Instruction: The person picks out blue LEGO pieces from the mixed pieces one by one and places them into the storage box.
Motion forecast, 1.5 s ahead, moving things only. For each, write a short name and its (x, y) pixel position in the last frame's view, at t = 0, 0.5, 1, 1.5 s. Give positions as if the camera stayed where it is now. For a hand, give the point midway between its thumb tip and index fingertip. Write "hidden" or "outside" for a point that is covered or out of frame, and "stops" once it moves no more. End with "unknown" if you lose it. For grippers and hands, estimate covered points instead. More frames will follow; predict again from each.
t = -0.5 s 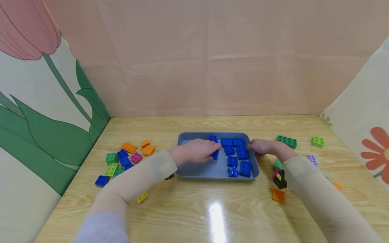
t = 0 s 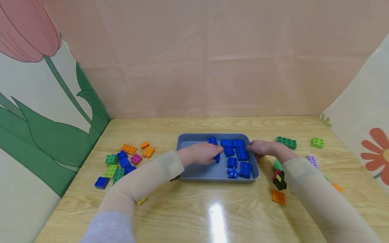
left hand: (229, 157) (230, 156) (224, 154) (208, 149)

